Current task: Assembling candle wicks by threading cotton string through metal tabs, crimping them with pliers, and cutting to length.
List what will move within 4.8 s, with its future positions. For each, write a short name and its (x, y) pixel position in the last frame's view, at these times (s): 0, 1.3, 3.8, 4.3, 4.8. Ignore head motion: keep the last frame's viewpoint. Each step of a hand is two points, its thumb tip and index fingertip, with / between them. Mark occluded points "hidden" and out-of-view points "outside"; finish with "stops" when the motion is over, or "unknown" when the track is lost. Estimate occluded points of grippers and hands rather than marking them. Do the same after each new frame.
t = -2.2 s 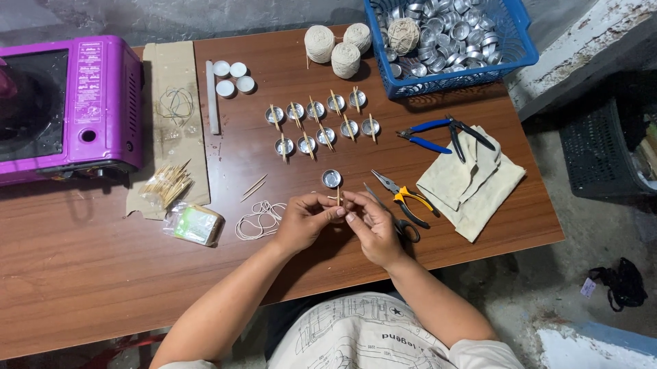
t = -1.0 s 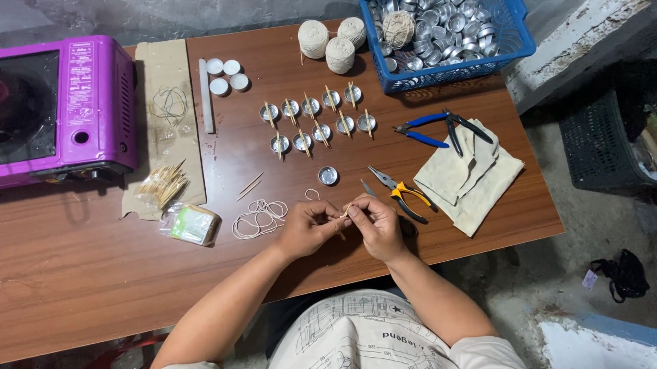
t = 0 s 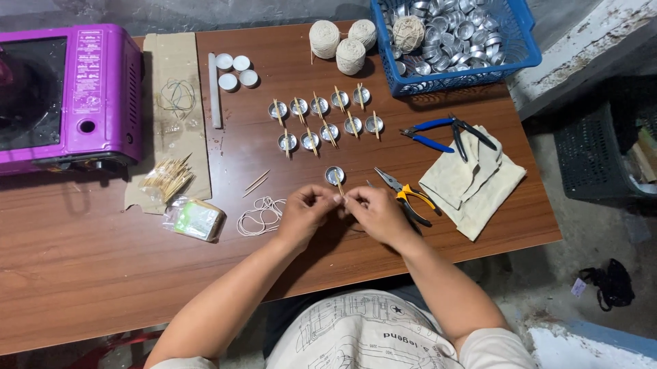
toothpick pair with wick: (340, 188) (388, 151) stops
aluminum tealight cup: (334, 175) (333, 176) (388, 150) stops
loose white cotton string: (261, 215) (255, 217) (298, 200) stops
left hand: (344, 194)/(337, 194) (319, 187)/(312, 191) unknown
right hand: (343, 201)/(338, 206) (331, 189)/(345, 162) (429, 131)/(433, 126) stops

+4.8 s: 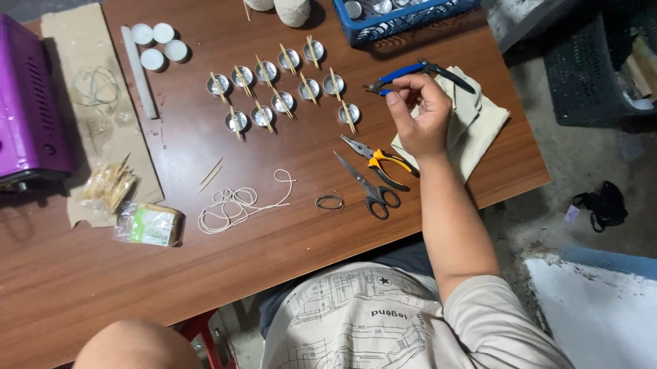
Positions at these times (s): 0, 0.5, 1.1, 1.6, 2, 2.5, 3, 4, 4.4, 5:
loose white cotton string: (234, 206) (234, 206) (210, 223) (202, 226) (195, 231) (197, 229) (202, 233) (221, 229) (215, 228) (225, 236)
toothpick pair: (210, 174) (210, 174) (210, 174) (210, 174) (210, 174) (210, 174) (210, 174) (210, 174) (221, 172) (239, 154)
left hand: outside/(213, 343) (297, 199)/(286, 186) (290, 186)/(285, 181) (293, 162)/(288, 150) (304, 174)/(297, 158) (305, 179)/(301, 158) (310, 183)/(305, 156) (230, 173)/(220, 157) (212, 183)/(210, 178) (243, 159)/(241, 150)
right hand: (389, 91)/(393, 84) (377, 103)/(382, 98) (373, 106)/(375, 102) (370, 110)/(373, 106) (314, 184)/(301, 160) (309, 180)/(303, 160) (312, 177)/(304, 157) (320, 161)/(312, 161) (320, 161)/(315, 160) (323, 160)/(318, 161)

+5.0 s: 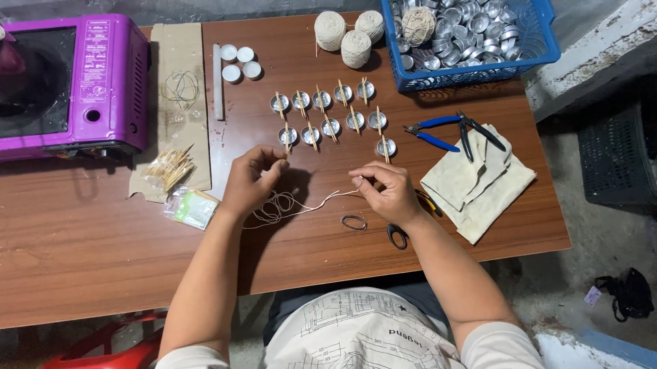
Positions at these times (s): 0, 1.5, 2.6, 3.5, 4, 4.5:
loose white cotton string: (277, 207) (265, 203) stops
toothpick pair: (282, 159) (341, 180) (348, 190) (343, 183) (339, 183) (339, 187)
left hand: (284, 164)/(284, 156) (338, 189)/(343, 183) (335, 196)/(344, 192) (331, 193)/(336, 185) (331, 193)/(334, 187) (334, 192)/(341, 193)
right hand: (354, 177)/(350, 177) (349, 180)/(346, 180) (353, 181)/(344, 183) (342, 191)/(339, 172) stops

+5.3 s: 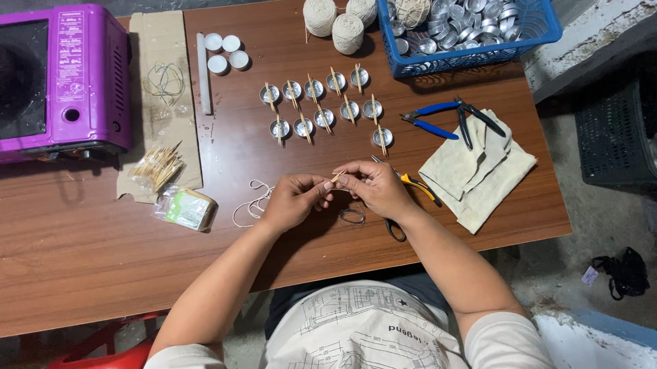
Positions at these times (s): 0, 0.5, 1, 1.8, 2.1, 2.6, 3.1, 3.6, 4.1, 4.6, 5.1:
right hand: (339, 176)/(334, 168) (337, 177)/(334, 156) (340, 175)/(336, 163) (334, 181)/(329, 180) (333, 182)/(327, 183) (334, 186)/(329, 174) (335, 178)/(335, 173) (339, 174)/(338, 177) (340, 174)/(337, 174) (340, 176)/(336, 176) (342, 173)/(337, 162)

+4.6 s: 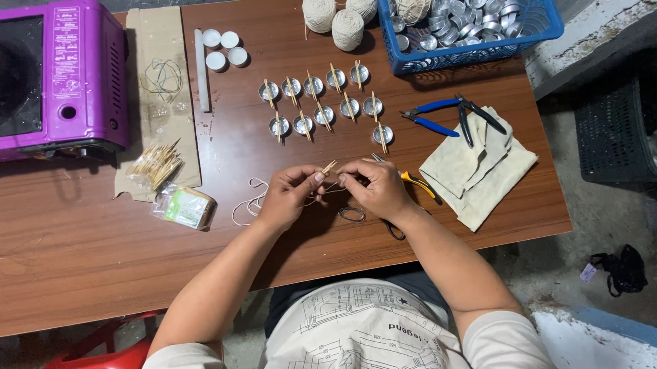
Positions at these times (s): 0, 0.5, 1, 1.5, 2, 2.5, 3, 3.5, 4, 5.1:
black-handled scissors: (393, 228) (393, 228) (393, 228) (393, 228) (393, 228) (393, 228) (393, 228) (398, 206) (368, 220) (363, 222)
left hand: (324, 174)/(329, 172) (327, 179)/(330, 180) (329, 180)/(332, 183) (329, 179)/(332, 184) (329, 179)/(332, 184) (325, 177)/(330, 179) (326, 176)/(329, 180) (325, 176)/(328, 181) (324, 179)/(325, 186) (324, 180)/(326, 186)
right hand: (341, 174)/(337, 174) (342, 171)/(338, 160) (336, 176)/(330, 174) (337, 176)/(331, 177) (337, 177)/(331, 173) (349, 171)/(346, 159) (404, 211)/(401, 202) (403, 228)/(402, 200) (371, 245)/(354, 223) (364, 244)/(351, 227)

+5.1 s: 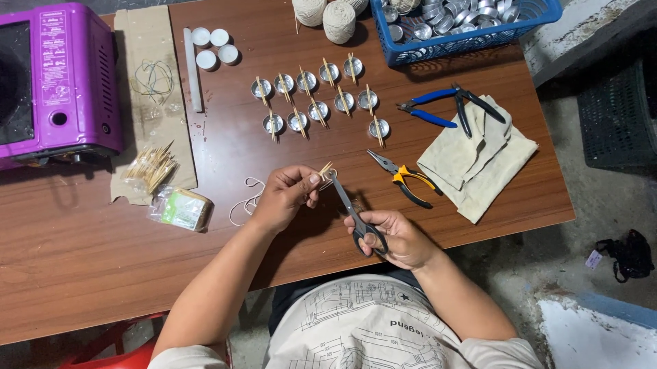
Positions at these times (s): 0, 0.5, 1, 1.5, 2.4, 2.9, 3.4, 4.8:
toothpick pair: (324, 169) (325, 168) (324, 167) (334, 177) (345, 188) (349, 195) (348, 204) (351, 205)
black-handled scissors: (356, 218) (392, 199) (367, 174) stops
left hand: (319, 175)/(322, 182) (319, 174)/(322, 179) (320, 174)/(322, 181) (326, 182)/(329, 186) (339, 193)/(341, 198) (341, 200)/(341, 206) (343, 206)/(339, 213) (340, 209)/(338, 215)
right hand: (362, 239)/(349, 222) (397, 217)/(392, 202) (363, 224)/(358, 207) (352, 197)/(347, 193) (363, 188)/(366, 191) (349, 196)/(357, 197) (345, 205)/(345, 196) (344, 209)/(348, 200)

